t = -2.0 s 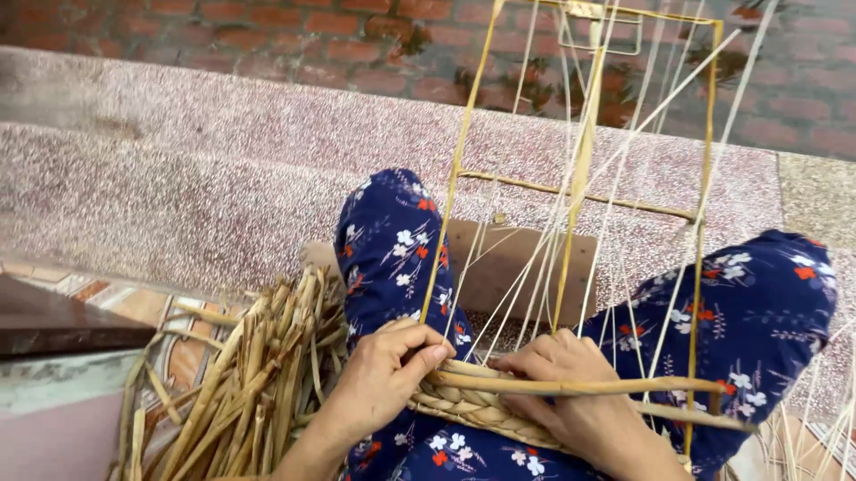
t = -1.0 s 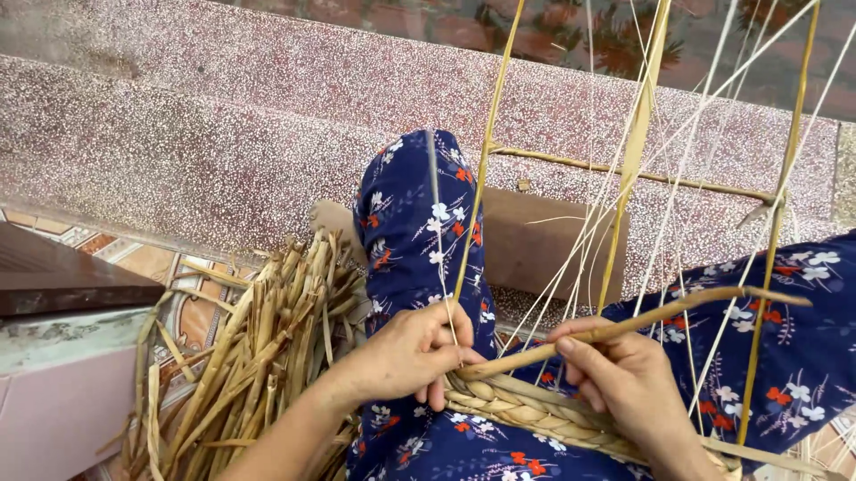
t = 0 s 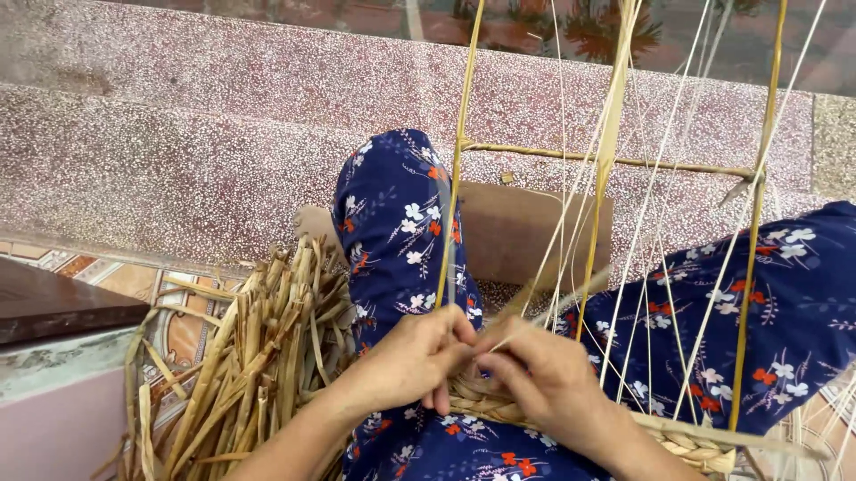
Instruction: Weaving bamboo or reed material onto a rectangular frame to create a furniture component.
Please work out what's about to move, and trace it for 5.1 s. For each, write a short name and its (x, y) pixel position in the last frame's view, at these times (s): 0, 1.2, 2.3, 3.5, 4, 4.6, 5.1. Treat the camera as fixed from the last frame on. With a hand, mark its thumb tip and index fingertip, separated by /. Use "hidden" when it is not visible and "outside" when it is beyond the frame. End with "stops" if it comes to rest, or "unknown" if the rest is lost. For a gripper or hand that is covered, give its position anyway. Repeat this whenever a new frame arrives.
brown-green dried reed strand: (564, 302) (632, 355) (529, 425) (544, 438) (615, 406) (575, 348) (643, 355)
pale tan dried reed strand: (695, 432) (688, 435) (595, 290) (552, 406) (561, 413) (573, 425) (722, 442)
left hand: (471, 349)/(468, 351) (472, 366)/(450, 314) (482, 373)/(477, 367) (488, 354)/(478, 316) (512, 389)/(521, 378) (505, 373)/(502, 365) (522, 379)/(515, 370)
right hand: (486, 356)/(481, 345) (522, 383)/(534, 375) (533, 379)/(525, 360) (575, 417)/(590, 412) (589, 428)/(567, 424) (582, 355)/(568, 348) (541, 379)/(538, 370)

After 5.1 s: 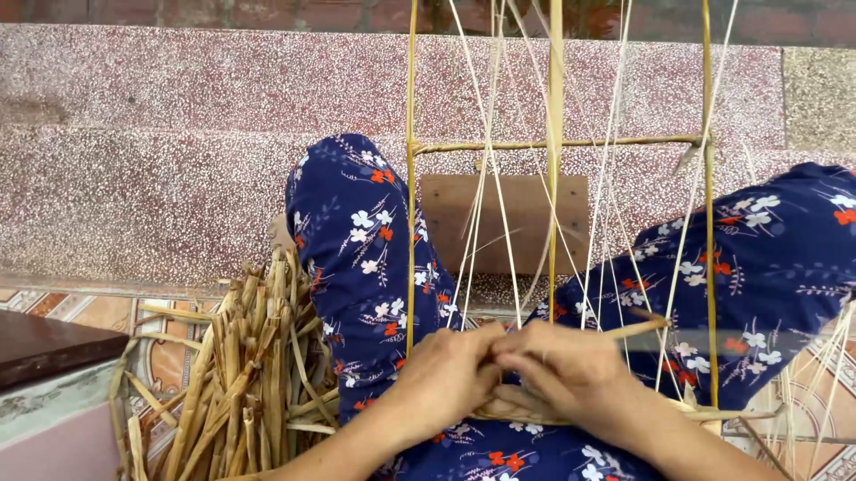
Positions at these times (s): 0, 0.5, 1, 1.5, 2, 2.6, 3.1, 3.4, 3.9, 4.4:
rectangular weaving frame with white strings and braided rows: (555, 144) (558, 141) (560, 145) (555, 146) (555, 149) (543, 146) (553, 133) (539, 135) (550, 130) (555, 125)
brown-green dried reed strand: (615, 333) (532, 383) (539, 393) (546, 403) (567, 405) (580, 418) (578, 325) (534, 299) (575, 353) (594, 347)
pale tan dried reed strand: (695, 416) (549, 406) (566, 394) (568, 261) (713, 349) (577, 393) (610, 391) (604, 387) (609, 387) (614, 381)
left hand: (499, 368)/(492, 360) (478, 330)/(463, 317) (516, 380)/(522, 358) (513, 366)/(511, 359) (535, 378)/(536, 367) (533, 365)/(531, 350) (553, 367)/(541, 371) (532, 336)/(521, 345) (538, 341)/(537, 341) (464, 291)/(441, 236)
right hand: (515, 369)/(511, 359) (571, 398)/(566, 385) (597, 405)/(584, 378) (550, 372)/(543, 358) (601, 388)/(620, 371) (589, 409)/(590, 372) (581, 342)/(569, 351) (561, 304)/(554, 298) (605, 341)/(598, 324) (635, 334)/(633, 314)

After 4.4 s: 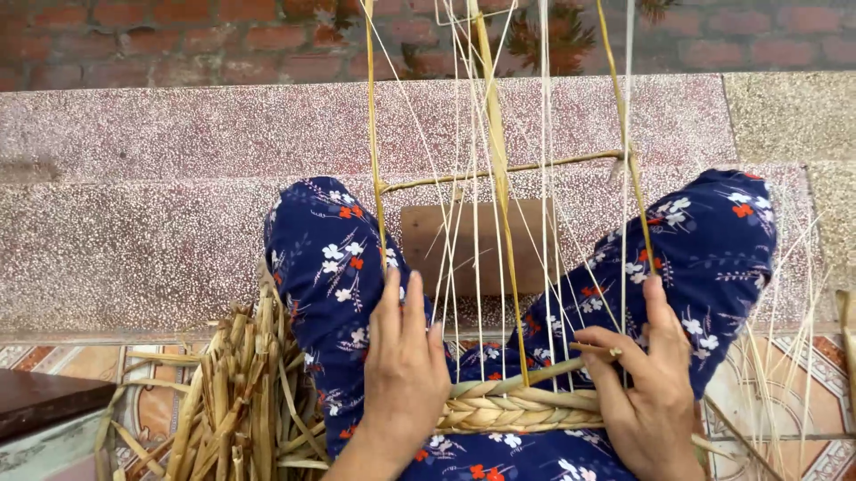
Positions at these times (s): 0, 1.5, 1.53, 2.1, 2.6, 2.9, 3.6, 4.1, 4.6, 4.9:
rectangular weaving frame with white strings and braided rows: (499, 171) outside outside outside outside outside outside outside (486, 41) (477, 57)
brown-green dried reed strand: (555, 369) (515, 207) (518, 206) (522, 193) (520, 199) (521, 189) (579, 173) (552, 229) (515, 272) (514, 277)
pale tan dried reed strand: (575, 400) (553, 241) (553, 243) (551, 240) (548, 245) (545, 241) (606, 232) (576, 276) (537, 285) (540, 293)
left hand: (432, 322)/(408, 273) outside outside outside (451, 141)/(441, 132) (405, 139)/(336, 88) (402, 90)/(401, 99) (379, 194)/(399, 194) (368, 234)/(361, 222) (492, 334)/(484, 263)
right hand: (590, 353)/(586, 334) (576, 174)/(568, 159) (577, 174)/(568, 161) (581, 168)/(567, 154) (577, 178)/(562, 163) (587, 171)/(573, 160) (782, 164)/(748, 168) (644, 203)/(656, 177) (529, 290)/(535, 266) (540, 296)/(541, 276)

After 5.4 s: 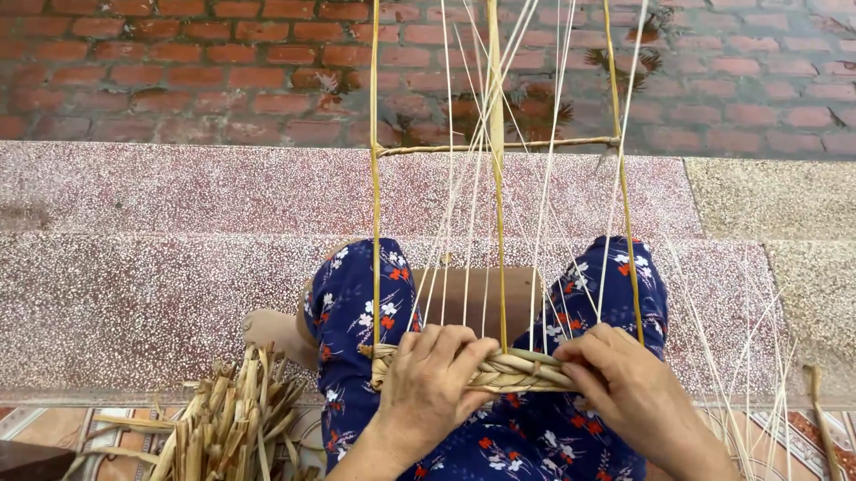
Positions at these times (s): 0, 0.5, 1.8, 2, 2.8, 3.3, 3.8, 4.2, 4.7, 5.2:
brown-green dried reed strand: (532, 357) (527, 366) (516, 362) hidden hidden hidden hidden hidden hidden hidden
pale tan dried reed strand: (548, 374) (571, 429) (573, 436) (583, 438) (591, 418) (534, 386) (519, 386) (524, 390) (593, 365) (608, 380)
long flat dried reed strand: hidden hidden (242, 313) (425, 464) (726, 457) (700, 397) (702, 398) (702, 392) (590, 386) (575, 423)
left hand: (494, 401)/(492, 339) (489, 360)/(489, 348) (228, 258)/(234, 253) (531, 365)/(545, 342) (480, 354)/(479, 333) (484, 352)/(481, 341) (474, 339)/(480, 333) (488, 350)/(484, 338) (510, 376)/(520, 357) (520, 373)/(519, 363)
right hand: (562, 371)/(557, 354) (553, 400)/(542, 384) (556, 384)/(532, 363) (573, 403)/(551, 359) unknown

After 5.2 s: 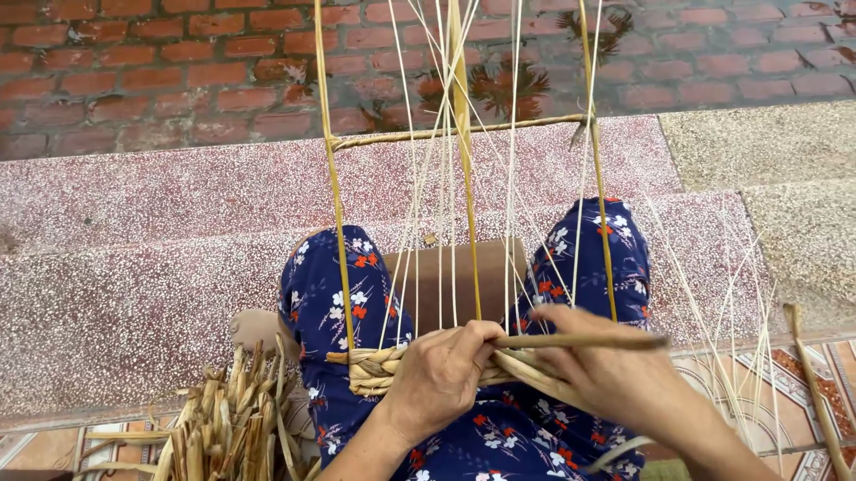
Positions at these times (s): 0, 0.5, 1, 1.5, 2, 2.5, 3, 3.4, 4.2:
rectangular weaving frame with white strings and braided rows: (463, 131) (454, 138) (466, 130) (459, 130) (458, 133) (431, 155) (441, 153) stops
pale tan dried reed strand: (582, 342) (581, 320) (557, 339) (545, 338) (587, 338) (587, 308) (528, 337) (524, 348) (545, 371)
long flat dried reed strand: (555, 387) (562, 403) (560, 402) (586, 420) (555, 399) (561, 359) (634, 325) (658, 339) (578, 360)
left hand: (497, 345)/(495, 335) (492, 340)/(490, 334) (488, 337)/(487, 335) (505, 345)/(507, 329) (498, 337)/(485, 330) (536, 375)/(523, 349) (518, 361)/(509, 354) (513, 363)/(509, 348) (488, 348)/(474, 323)
right hand: (541, 362)/(545, 349) (520, 335)/(507, 307) (519, 331)/(514, 314) (553, 345)/(555, 318) (545, 411)/(550, 343) (551, 370)/(538, 350) (555, 379)/(533, 355) (623, 335)/(617, 343) (555, 349)/(562, 341)

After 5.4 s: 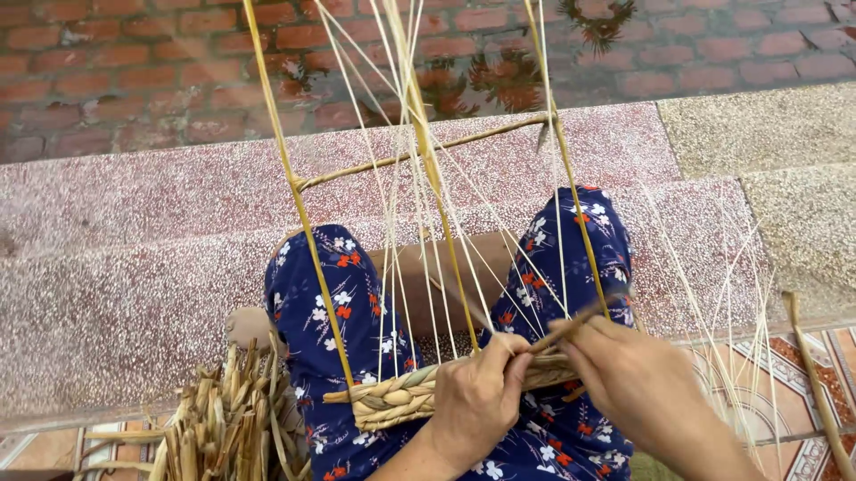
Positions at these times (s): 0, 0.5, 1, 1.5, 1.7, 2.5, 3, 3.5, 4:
rectangular weaving frame with white strings and braided rows: (425, 150) (430, 146) (425, 146) (431, 141) (414, 141) (408, 139) (402, 140) (407, 136) (397, 144)
pale tan dried reed strand: (575, 323) (565, 311) (572, 341) (573, 328) (545, 330) hidden hidden hidden hidden
long flat dried reed strand: (555, 363) (586, 400) (593, 393) (584, 386) (563, 386) (558, 380) (548, 379) (552, 375) (547, 380)
left hand: (529, 354)/(524, 352) (533, 347)/(529, 341) (552, 350)/(552, 334) (556, 319)/(553, 326) (521, 307)/(519, 314) (246, 337)/(238, 319) (242, 342)/(227, 363) (234, 321)/(209, 312) (259, 371)/(253, 374)
right hand: (559, 346)/(557, 326) (595, 343)/(582, 340) (588, 340)/(602, 324) (588, 322)/(602, 321) (574, 324)/(586, 322) (567, 327)/(583, 330) (564, 326)/(579, 329) (568, 324)/(583, 328) (561, 326)/(576, 330)

